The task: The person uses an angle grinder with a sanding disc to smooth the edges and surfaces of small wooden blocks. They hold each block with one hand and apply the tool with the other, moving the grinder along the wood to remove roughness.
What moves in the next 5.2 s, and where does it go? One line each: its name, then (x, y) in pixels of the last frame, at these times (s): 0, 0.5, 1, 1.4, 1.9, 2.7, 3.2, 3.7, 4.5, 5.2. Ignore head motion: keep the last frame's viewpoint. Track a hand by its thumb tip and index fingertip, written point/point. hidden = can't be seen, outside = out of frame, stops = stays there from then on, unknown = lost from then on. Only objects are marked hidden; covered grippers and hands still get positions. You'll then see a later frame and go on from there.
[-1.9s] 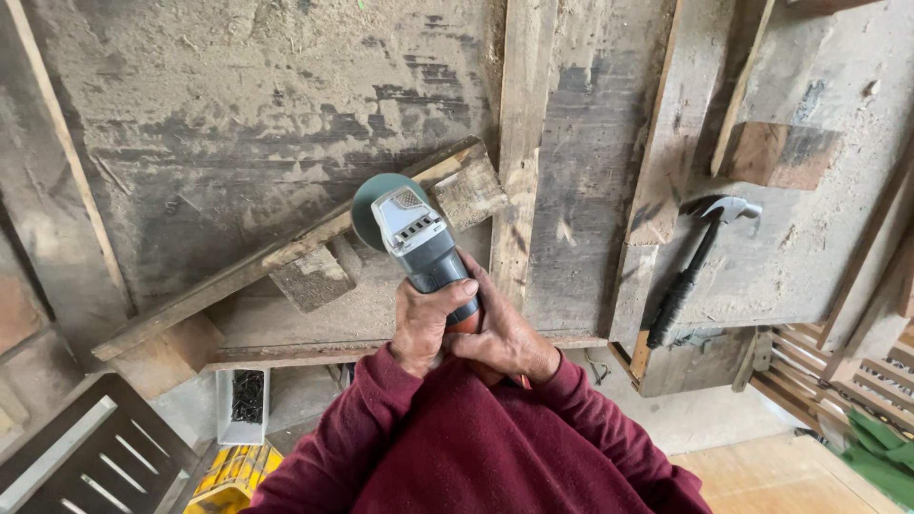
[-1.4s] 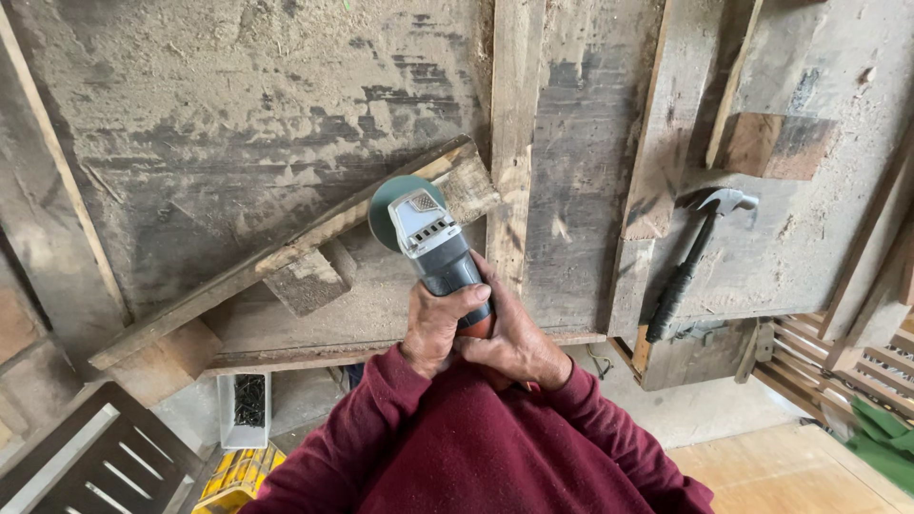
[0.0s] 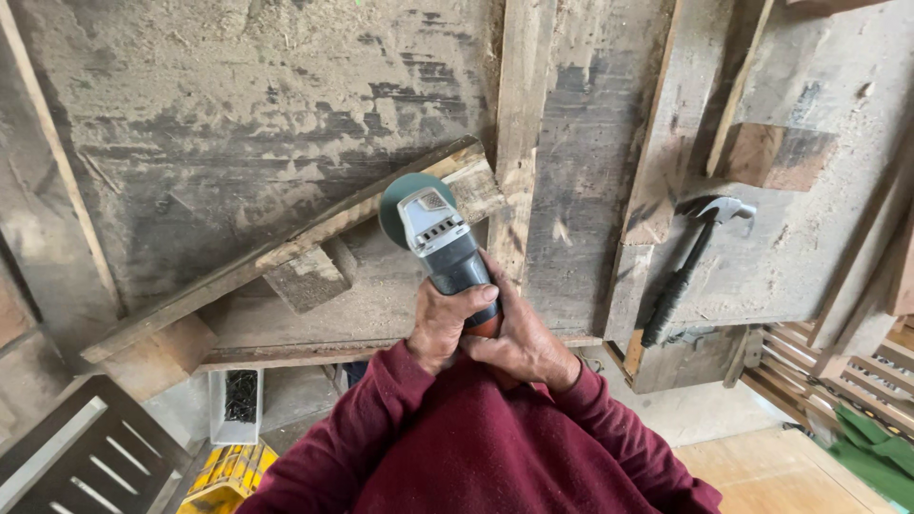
angle grinder with green sanding disc: (447, 251) (506, 225) (478, 254) (497, 231) (486, 236) (436, 247) (409, 269) (384, 283) (298, 343) (334, 327)
left hand: (490, 291)/(484, 268) (543, 271)/(537, 252) (519, 290)/(513, 263) (536, 277)/(530, 255) (524, 273)/(524, 247) (478, 289)/(470, 265) (457, 302)/(450, 276) (430, 312)/(425, 288) (344, 365)/(344, 340) (382, 364)/(386, 334)
right hand: (472, 343)/(480, 249) (512, 320)/(536, 231) (494, 339)/(513, 244) (508, 332)/(528, 236) (498, 321)/(519, 225) (461, 339)/(470, 243) (447, 353)/(443, 262) (431, 363)/(414, 272) (359, 413)/(341, 316) (381, 410)/(372, 315)

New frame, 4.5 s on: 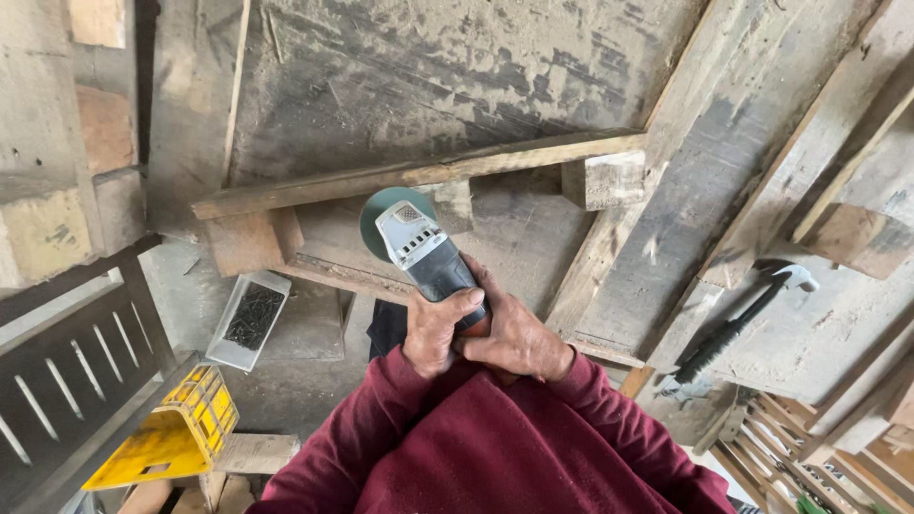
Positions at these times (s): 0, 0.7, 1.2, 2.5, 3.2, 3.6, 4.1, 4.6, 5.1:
angle grinder with green sanding disc: (427, 263) (462, 260) (486, 273) (524, 242) (504, 253) (495, 286) (455, 293) (495, 292) (491, 278)
left hand: (475, 296)/(470, 275) (506, 307)/(505, 284) (526, 317)/(524, 289) (561, 289)/(560, 267) (540, 296)/(538, 271) (533, 331)/(533, 305) (499, 332)/(497, 305) (533, 333)/(530, 300) (530, 322)/(531, 299)
right hand: (469, 348)/(468, 252) (489, 352)/(503, 260) (500, 365)/(516, 270) (525, 328)/(557, 240) (517, 339)/(538, 247) (507, 368)/(532, 282) (485, 374)/(494, 281) (515, 369)/(535, 284) (510, 361)/(531, 273)

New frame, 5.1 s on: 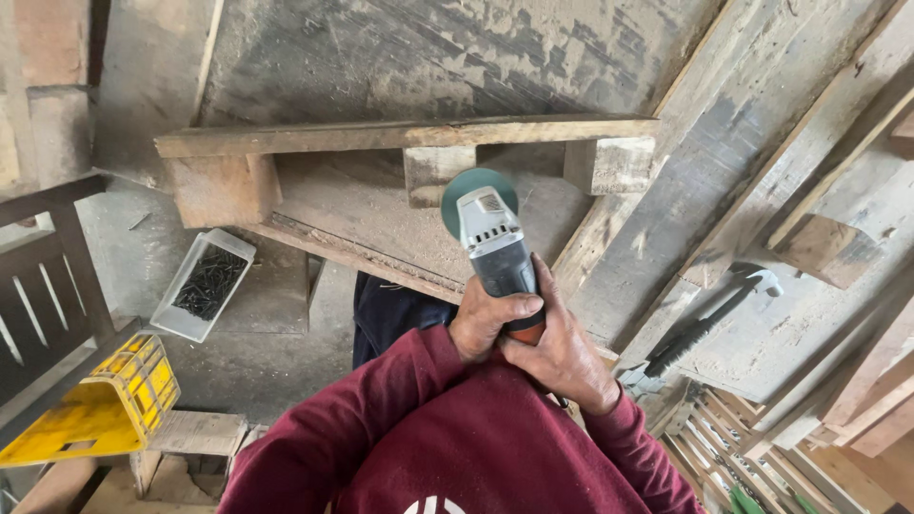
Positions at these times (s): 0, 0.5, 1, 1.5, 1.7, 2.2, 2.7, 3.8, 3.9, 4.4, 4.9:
angle grinder with green sanding disc: (496, 254) (448, 236) (449, 215) (452, 243) (460, 236) (465, 236) (458, 263) (451, 275) (456, 277) (507, 276) (613, 268)
left hand: (534, 303)/(534, 280) (491, 281)/(488, 260) (492, 264)/(494, 239) (500, 289)/(498, 263) (507, 281)/(505, 259) (506, 292)/(508, 266) (501, 308)/(497, 277) (498, 316)/(495, 285) (504, 319)/(501, 287) (545, 320)/(540, 288) (643, 322)/(633, 290)
right hand: (509, 342)/(538, 252) (479, 333)/(483, 239) (476, 319)/(493, 220) (479, 342)/(488, 244) (488, 331)/(499, 232) (489, 335)/(507, 242) (483, 354)/(498, 256) (486, 363)/(496, 265) (488, 362)/(502, 265) (522, 355)/(543, 268) (597, 349)/(637, 278)

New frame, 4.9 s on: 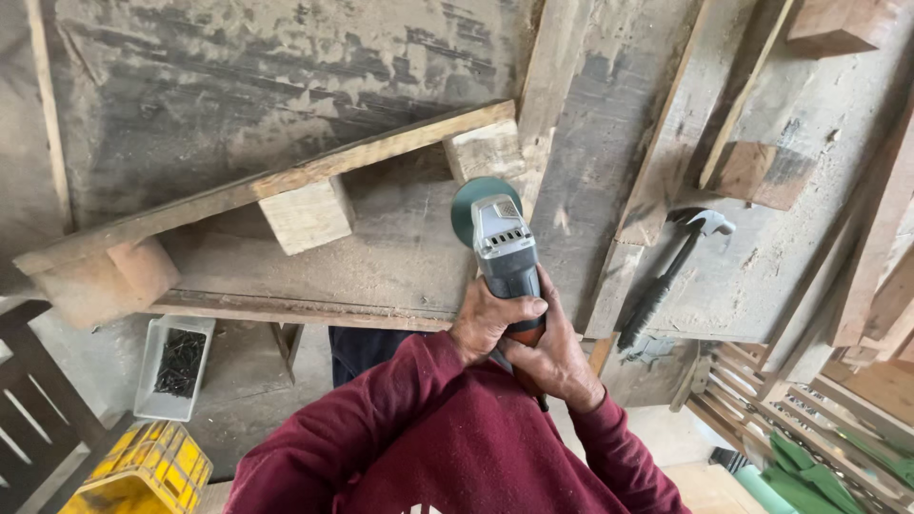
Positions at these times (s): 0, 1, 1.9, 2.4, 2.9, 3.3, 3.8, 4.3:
angle grinder with green sanding disc: (506, 257) (502, 232) (505, 206) (523, 210) (543, 210) (550, 220) (529, 222) (526, 232)
left hand: (541, 306)/(534, 273) (545, 264)/(531, 227) (547, 251)/(540, 232) (570, 254)/(562, 234) (585, 257)/(578, 242) (589, 261)/(583, 243) (572, 268)/(562, 250) (568, 276)/(558, 253)
right hand: (507, 344)/(538, 260) (514, 320)/(537, 225) (519, 302)/(544, 207) (536, 305)/(561, 214) (551, 301)/(575, 221) (554, 305)/(580, 221) (547, 314)/(563, 225) (542, 322)/(562, 235)

